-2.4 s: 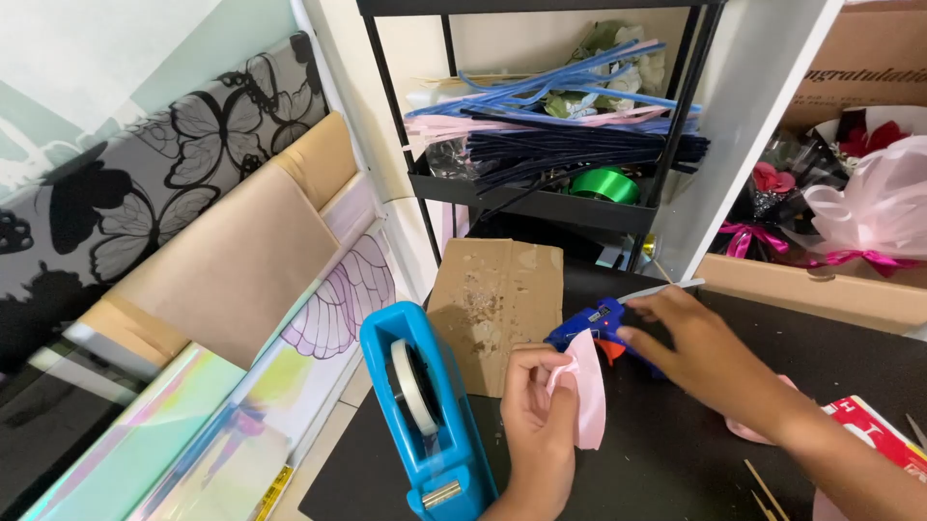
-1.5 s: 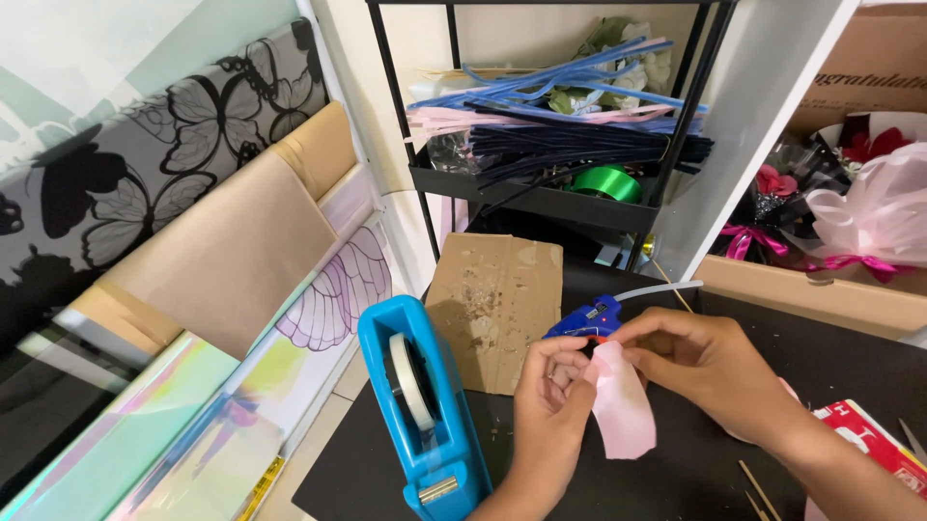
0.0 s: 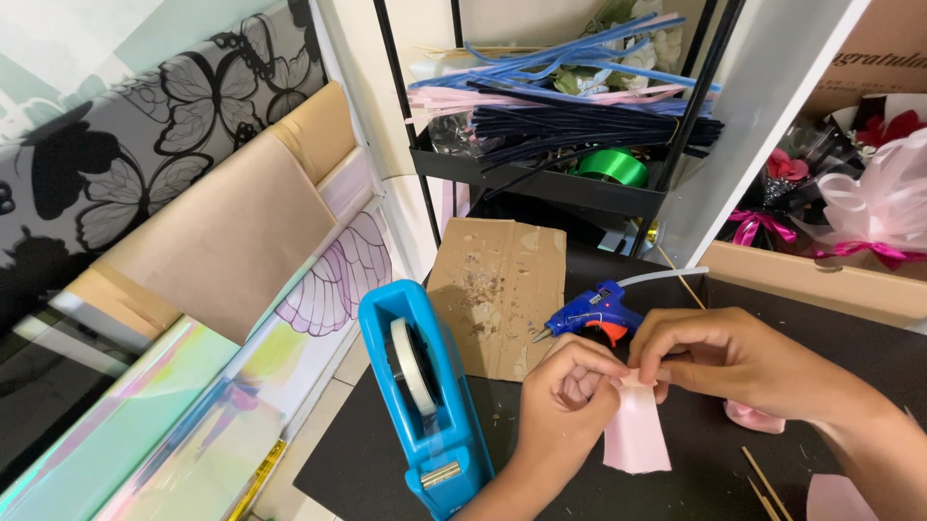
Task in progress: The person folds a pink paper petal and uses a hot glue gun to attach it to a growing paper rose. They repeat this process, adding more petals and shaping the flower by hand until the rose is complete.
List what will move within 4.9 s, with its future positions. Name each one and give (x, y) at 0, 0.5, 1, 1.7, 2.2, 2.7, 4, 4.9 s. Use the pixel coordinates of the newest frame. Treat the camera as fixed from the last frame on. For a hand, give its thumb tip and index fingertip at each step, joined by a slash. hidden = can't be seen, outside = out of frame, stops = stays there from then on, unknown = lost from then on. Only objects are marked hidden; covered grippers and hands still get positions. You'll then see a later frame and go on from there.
left hand: (618, 382)/(626, 375) (614, 385)/(629, 381) (612, 381)/(638, 380) (639, 380)/(645, 380) (637, 378)/(628, 369) (637, 380)/(634, 365) (638, 387)/(645, 382) (651, 392)/(646, 387)
right hand: (651, 367)/(646, 392) (652, 376)/(643, 400) (658, 375)/(648, 397) (661, 387)/(654, 405) (660, 373)/(648, 381) (644, 361)/(655, 383) (650, 379)/(660, 390) (650, 391)/(674, 405)

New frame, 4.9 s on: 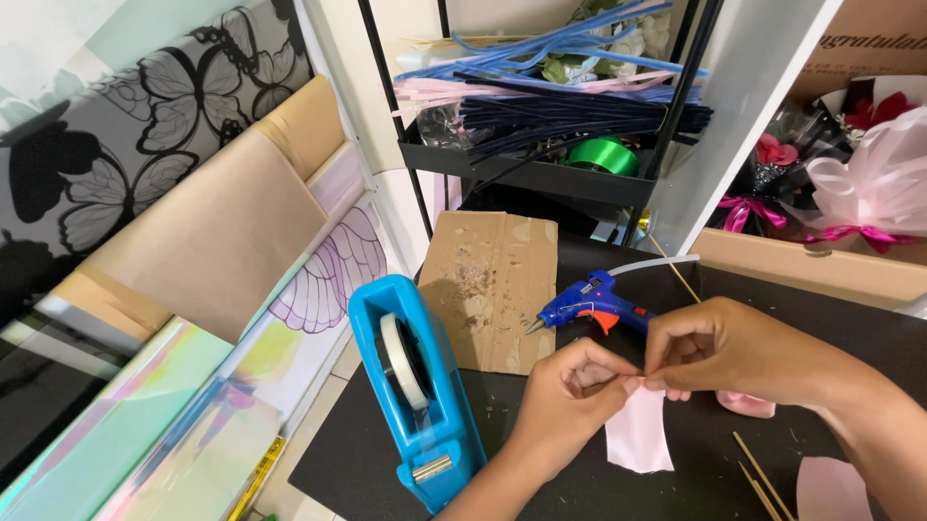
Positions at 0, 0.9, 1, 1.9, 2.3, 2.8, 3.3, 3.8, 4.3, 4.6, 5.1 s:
pink ribbon petal: (637, 428) (638, 429) (637, 432) (643, 417) (676, 405) (572, 314) (585, 305) (541, 298) stops
blue hot glue gun: (591, 298) (591, 298) (591, 298) (591, 298) (591, 298) (591, 298) (625, 269) (651, 246) (661, 267) (654, 267) (644, 270)
left hand: (640, 382)/(634, 377) (637, 383)/(634, 367) (637, 386)/(632, 368) (627, 368)/(628, 353) (645, 389)/(646, 384) (529, 326)/(532, 325) (549, 328)/(522, 304) (512, 323)/(492, 298) (512, 325)/(498, 301) (515, 324)/(500, 301) (518, 324)/(506, 304)
right hand: (639, 382)/(663, 395) (627, 381)/(654, 396) (626, 384)/(653, 400) (642, 370)/(655, 385) (641, 371)/(655, 387) (638, 311)/(641, 289) (607, 336)/(627, 320) (640, 287)/(669, 268) (647, 299)/(681, 262) (652, 296)/(683, 258) (653, 296)/(683, 275)

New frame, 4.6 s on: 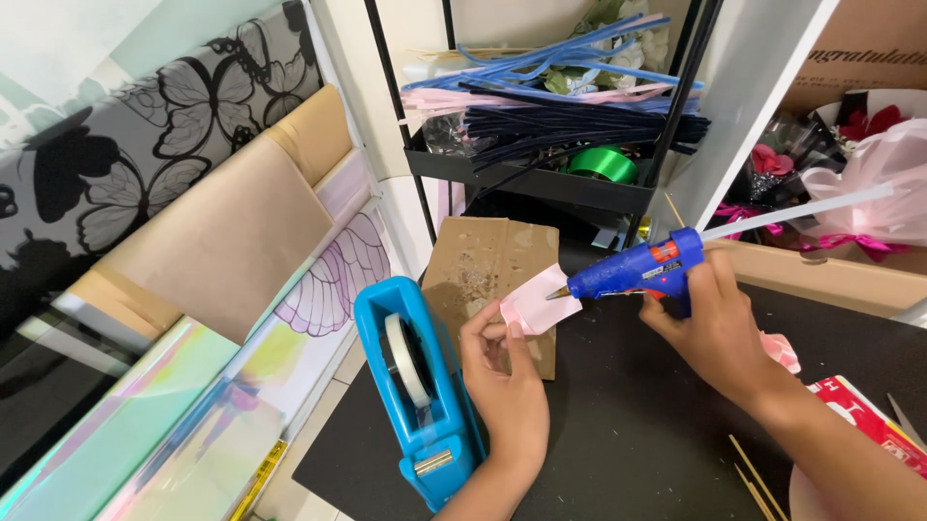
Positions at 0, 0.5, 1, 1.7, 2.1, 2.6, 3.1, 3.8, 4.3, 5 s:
pink ribbon petal: (539, 301) (540, 303) (542, 307) (555, 299) (604, 343) (564, 324) (569, 321) (581, 326) (580, 335) (585, 341)
blue hot glue gun: (646, 269) (638, 273) (636, 272) (667, 228) (580, 299) (572, 298) stops
left hand: (514, 326)/(500, 303) (518, 325)/(507, 306) (519, 326)/(514, 310) (519, 326)/(512, 312) (561, 338)/(563, 325) (525, 329)/(528, 319) (562, 331)/(562, 321) (585, 340)/(586, 328) (604, 353)/(584, 328) (598, 349)/(595, 334)
right hand: (650, 301)/(679, 264) (651, 301)/(680, 281) (649, 303)/(684, 294) (655, 274)/(703, 275) (613, 344)/(605, 307) (615, 349)/(600, 340) (610, 342)/(603, 329) (606, 338)/(603, 330) (603, 340)/(599, 328) (604, 346)/(582, 319)

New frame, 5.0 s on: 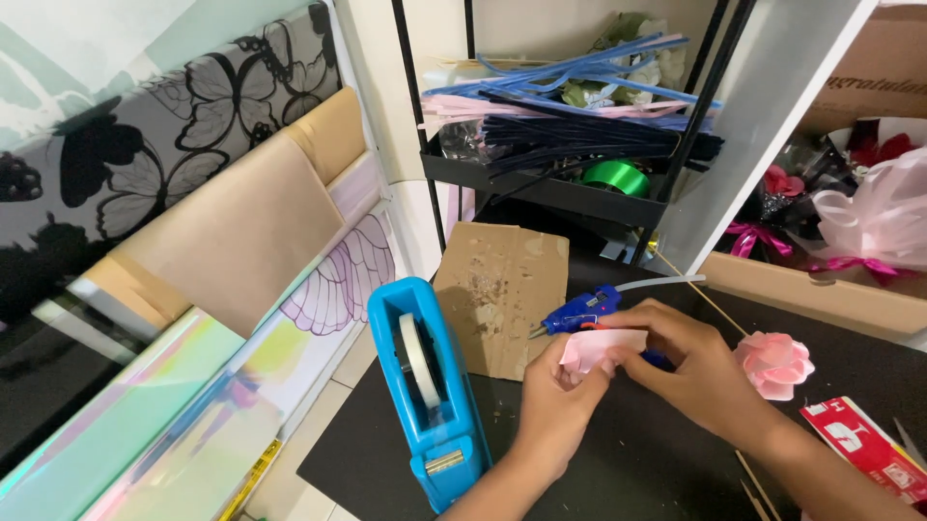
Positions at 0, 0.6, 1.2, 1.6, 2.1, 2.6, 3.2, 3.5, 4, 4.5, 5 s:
pink ribbon petal: (600, 349) (591, 335) (597, 333) (545, 317) (539, 314) (544, 316) (546, 317) (544, 315) (565, 319) (581, 323) (582, 327)
blue hot glue gun: (589, 308) (589, 308) (610, 300) (627, 284) (645, 288) (646, 292) (647, 290) (665, 276) (604, 309) (591, 300) (591, 300)
left hand: (613, 357)/(610, 342) (595, 354)/(559, 319) (595, 348)/(552, 330) (543, 334)/(536, 320) (550, 342)/(532, 307) (555, 341)/(537, 305) (555, 343)/(539, 306) (553, 342)/(534, 305) (579, 351)/(547, 328) (598, 357)/(549, 342) (602, 351)/(573, 328)
right hand: (619, 354)/(598, 326) (640, 331)/(619, 317) (613, 355)/(626, 323) (619, 324)/(645, 308) (631, 326)/(669, 300) (643, 326)/(672, 308) (647, 324)/(677, 301) (636, 318)/(683, 305) (601, 342)/(618, 288) (616, 370)/(605, 362) (613, 361)/(610, 343)

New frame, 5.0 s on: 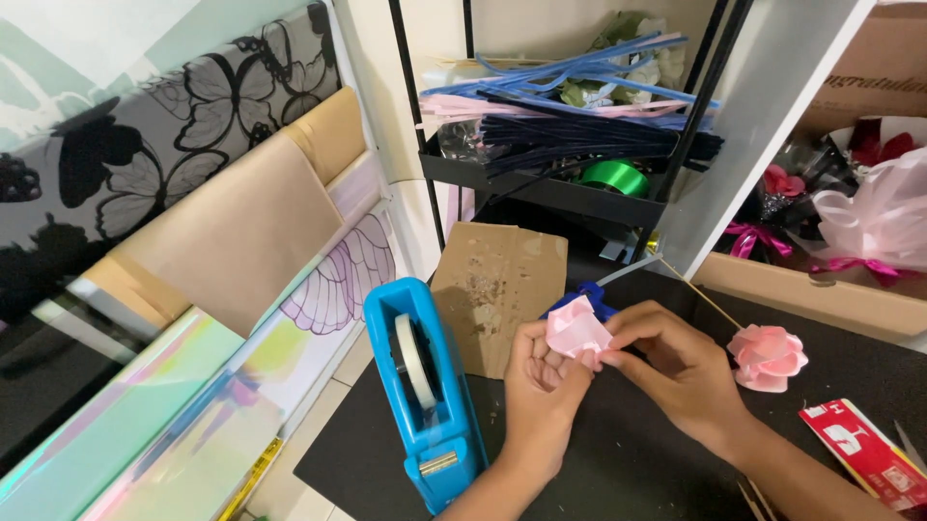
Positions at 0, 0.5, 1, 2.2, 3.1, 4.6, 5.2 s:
pink ribbon petal: (577, 329) (585, 335) (588, 333) (579, 331) (586, 332) (613, 313) (595, 321)
left hand: (596, 353)/(569, 329) (600, 355)/(585, 342) (603, 356)/(585, 344) (596, 351)/(595, 341) (601, 352)/(596, 347) (587, 352)/(555, 304) (582, 347)/(552, 346)
right hand: (608, 363)/(605, 344) (616, 358)/(618, 353) (621, 356)/(621, 348) (616, 356)/(610, 343) (612, 350)/(604, 353) (648, 322)/(651, 320) (655, 323)/(645, 297)

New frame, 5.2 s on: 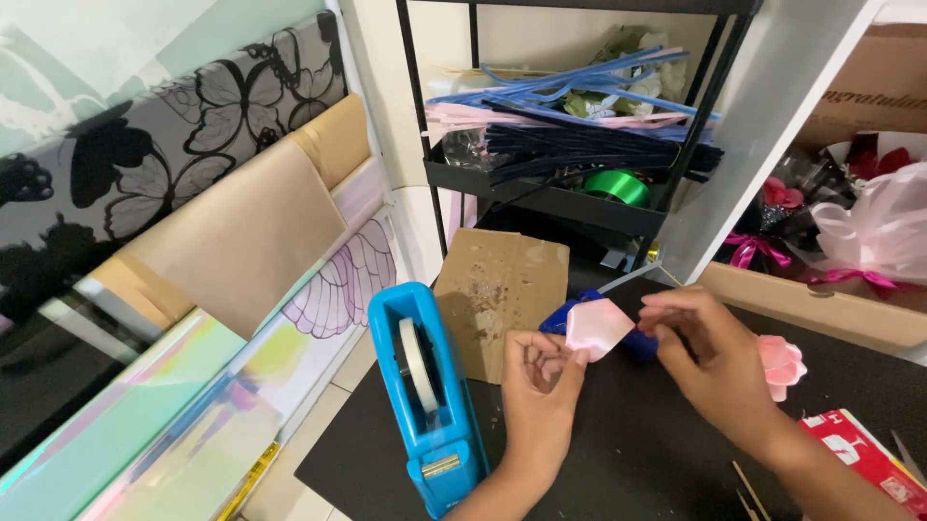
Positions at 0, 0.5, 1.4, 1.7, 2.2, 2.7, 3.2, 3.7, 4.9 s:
pink ribbon petal: (597, 327) (606, 334) (592, 334) (591, 334) (594, 332) (594, 332) (582, 337) (596, 347) (628, 377)
left hand: (585, 352)/(554, 351) (591, 358)/(595, 342) (592, 363)/(596, 339) (594, 363)/(596, 339) (599, 363)/(600, 340) (601, 365)/(601, 337) (579, 355)/(567, 333) (598, 363)/(562, 327) (630, 382)/(626, 359)
right hand: (656, 330)/(647, 304) (639, 330)/(638, 333) (606, 363)/(604, 354) (606, 365)/(601, 354) (609, 360)/(604, 350) (609, 363)/(602, 351) (641, 348)/(635, 345) (626, 355)/(617, 342) (632, 383)/(626, 381)

